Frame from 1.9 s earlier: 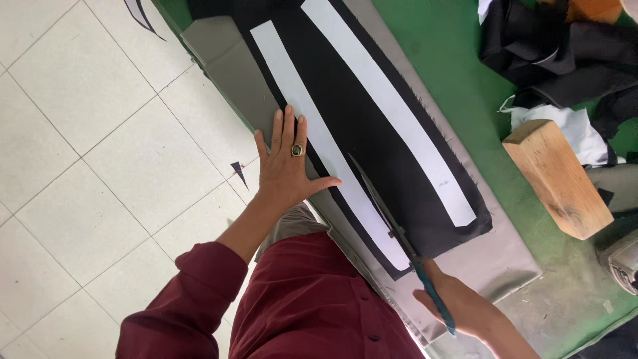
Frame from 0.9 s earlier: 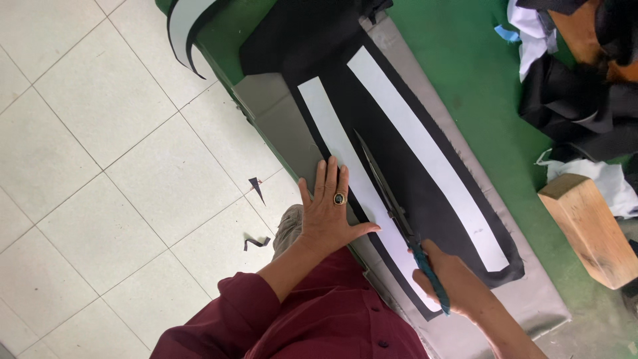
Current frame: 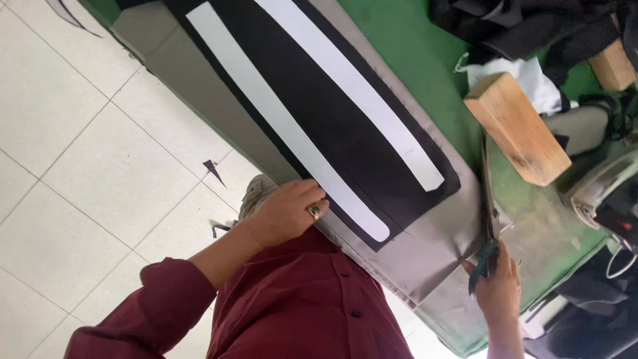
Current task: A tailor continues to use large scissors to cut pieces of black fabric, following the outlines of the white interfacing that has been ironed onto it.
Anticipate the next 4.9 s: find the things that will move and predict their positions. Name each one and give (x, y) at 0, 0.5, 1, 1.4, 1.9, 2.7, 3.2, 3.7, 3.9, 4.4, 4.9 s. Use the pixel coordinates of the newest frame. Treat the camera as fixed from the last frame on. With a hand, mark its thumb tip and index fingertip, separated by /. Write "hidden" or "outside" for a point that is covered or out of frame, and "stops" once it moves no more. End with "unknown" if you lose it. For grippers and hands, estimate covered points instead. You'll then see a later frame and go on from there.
large scissors with teal handles: (491, 219) (490, 222) (490, 222) (491, 220) (490, 220) (377, 251) (347, 201) (325, 173) (322, 168) (334, 183) (276, 171)
black fabric with angular white interfacing strip: (357, 85) (362, 99) (396, 172) (396, 170) (392, 168) (387, 167) (381, 165) (379, 158) (376, 160) (367, 152) (355, 149)
black collar band with round-ended white interfacing: (284, 128) (299, 152) (333, 222) (333, 222) (333, 222) (327, 216) (321, 210) (325, 207) (326, 208) (333, 203) (333, 203)
left hand: (323, 207)/(315, 210) (336, 207)/(324, 209) (357, 238)/(355, 229) (258, 75)/(238, 47) (276, 169)/(265, 161) (303, 161)/(279, 184) (302, 162)/(274, 185) (302, 162)/(277, 184) (303, 162)/(277, 184) (261, 142)/(262, 173) (209, 83)/(201, 90)
right hand: (466, 272)/(500, 248) (430, 208)/(435, 217) (493, 269)/(503, 269) (486, 273)/(514, 250) (472, 283)/(508, 243) (398, 299)/(403, 301) (362, 251)/(371, 249) (345, 228)/(342, 216) (342, 223)/(339, 212) (354, 236)/(356, 233) (302, 233)/(311, 234)

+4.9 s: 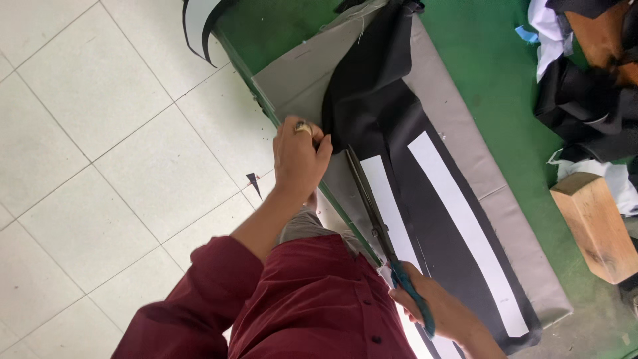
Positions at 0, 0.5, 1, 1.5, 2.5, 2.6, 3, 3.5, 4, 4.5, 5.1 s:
large scissors with teal handles: (385, 237) (380, 228) (398, 249) (281, 202) (332, 180) (348, 215) outside (560, 346) outside outside outside
black fabric with angular white interfacing strip: (464, 231) (467, 239) (492, 236) (490, 204) (471, 241) (471, 245) (468, 196) stops
black collar band with round-ended white interfacing: (404, 254) (404, 254) (404, 254) (404, 254) (404, 254) (404, 254) (404, 254) (417, 280) (574, 188) (429, 161) (448, 218)
left hand: (327, 139)/(320, 145) (315, 141)/(310, 139) (386, 121)/(388, 123) (335, 121)/(337, 109) (427, 60)/(410, 70) (463, 35)/(455, 45) (451, 108)/(473, 90) (428, 274)/(423, 276) outside/(622, 111) (389, 132)/(382, 135) (452, 309)/(429, 293)
right hand: (389, 294)/(393, 295) (386, 286)/(387, 274) (371, 302)/(369, 285) (206, 253)/(228, 238) (250, 214)/(254, 219) (274, 239)/(286, 239) outside outside (440, 254)/(450, 284) (433, 285)/(436, 290) outside

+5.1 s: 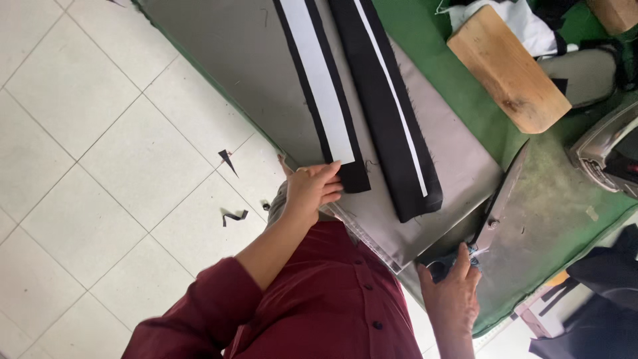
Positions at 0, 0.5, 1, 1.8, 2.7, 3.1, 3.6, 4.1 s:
large scissors with teal handles: (490, 224) (492, 223) (413, 280) (390, 249) (374, 198) (369, 180) (358, 154) (346, 130)
black collar band with round-ended white interfacing: (317, 65) (308, 74) (319, 87) (316, 89) (302, 57) (300, 47) (297, 45) (292, 44)
left hand: (340, 164)/(334, 169) (341, 185)/(326, 193) (363, 190)/(352, 190) (364, 193)/(348, 194) (337, 142)/(308, 161) (336, 145)/(304, 160) (334, 144)/(304, 159) (329, 146)/(306, 158)
right hand: (421, 268)/(467, 248) (465, 279)/(485, 259) (431, 352)/(426, 319) (396, 307)/(399, 302) (379, 253)/(378, 242) (374, 239)/(374, 228) (362, 215)/(366, 210) (353, 189)/(358, 187)

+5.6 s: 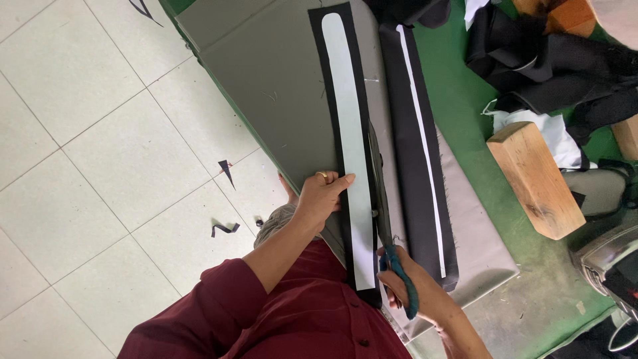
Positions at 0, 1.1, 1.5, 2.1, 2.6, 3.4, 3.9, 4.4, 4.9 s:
large scissors with teal handles: (383, 217) (379, 157) (377, 139) (371, 109) (428, 187) (490, 249) (492, 257) stops
black fabric with angular white interfacing strip: (419, 150) (419, 150) (419, 150) (419, 150) (419, 150) (419, 150) (411, 159) (407, 157) (409, 152)
black collar band with round-ended white interfacing: (354, 152) (355, 155) (356, 156) (356, 160) (359, 161) outside outside outside outside
left hand: (352, 181)/(325, 193) (349, 184)/(337, 191) (350, 184)/(337, 188) (355, 182)/(343, 186) (353, 141)/(333, 142) outside outside (377, 161)/(398, 154) outside
right hand: (381, 277)/(375, 262) (375, 218)/(379, 219) (375, 201)/(381, 202) (376, 172)/(377, 169) (419, 225)/(432, 228) (462, 302)/(505, 270) (437, 261)/(452, 259) (432, 252)/(463, 250) (426, 257)/(442, 257)

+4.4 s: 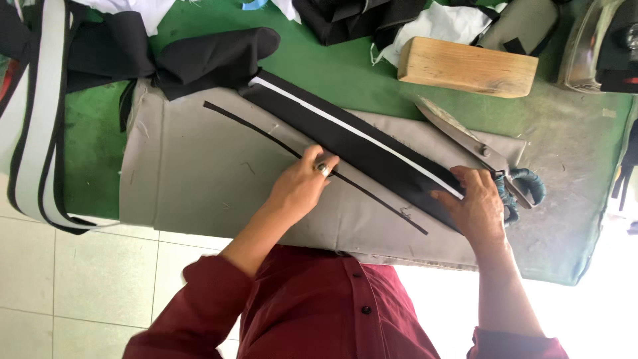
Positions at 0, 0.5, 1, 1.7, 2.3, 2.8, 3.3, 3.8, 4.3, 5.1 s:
large scissors with teal handles: (485, 154) (485, 154) (485, 154) (485, 154) (485, 154) (485, 154) (477, 147) (529, 237) (495, 239) (495, 230)
black fabric with angular white interfacing strip: (354, 140) (356, 142) (374, 178) (263, 104) (308, 196) stops
left hand: (326, 185)/(334, 166) (239, 25)/(253, 25) (302, 151)/(314, 145) outside (157, 193)/(165, 179) (267, 189)/(247, 155) (459, 251)/(453, 221) (454, 242)/(449, 241) (445, 236)/(446, 235) (444, 236)/(447, 238)
right hand: (433, 199)/(455, 176) (433, 206)/(446, 194) (457, 263)/(456, 250) (490, 217)/(467, 195) (419, 273)/(405, 262) (464, 243)/(487, 231) (514, 210)/(517, 167) (582, 288)/(568, 279) (543, 283)/(530, 268) (550, 273)/(536, 260)

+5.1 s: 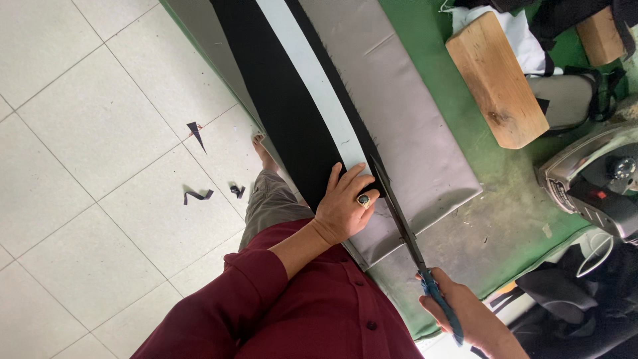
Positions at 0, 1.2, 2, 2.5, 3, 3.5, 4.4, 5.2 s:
large scissors with teal handles: (410, 239) (394, 194) (376, 158) (360, 123) (336, 87) (318, 53) outside outside
left hand: (373, 200)/(375, 200) (383, 217)/(381, 197) (380, 236)/(391, 197) (373, 239)/(394, 199) (367, 246)/(396, 199) (367, 244)/(392, 200) (367, 245)/(393, 203) (372, 246)/(396, 204)
right hand: (421, 301)/(418, 287) (413, 251)/(407, 244) (398, 225)/(397, 221) (382, 193)/(389, 192) (369, 166)/(363, 159) (354, 130)/(351, 123) (311, 58)/(308, 57) (275, 27)/(283, 30)

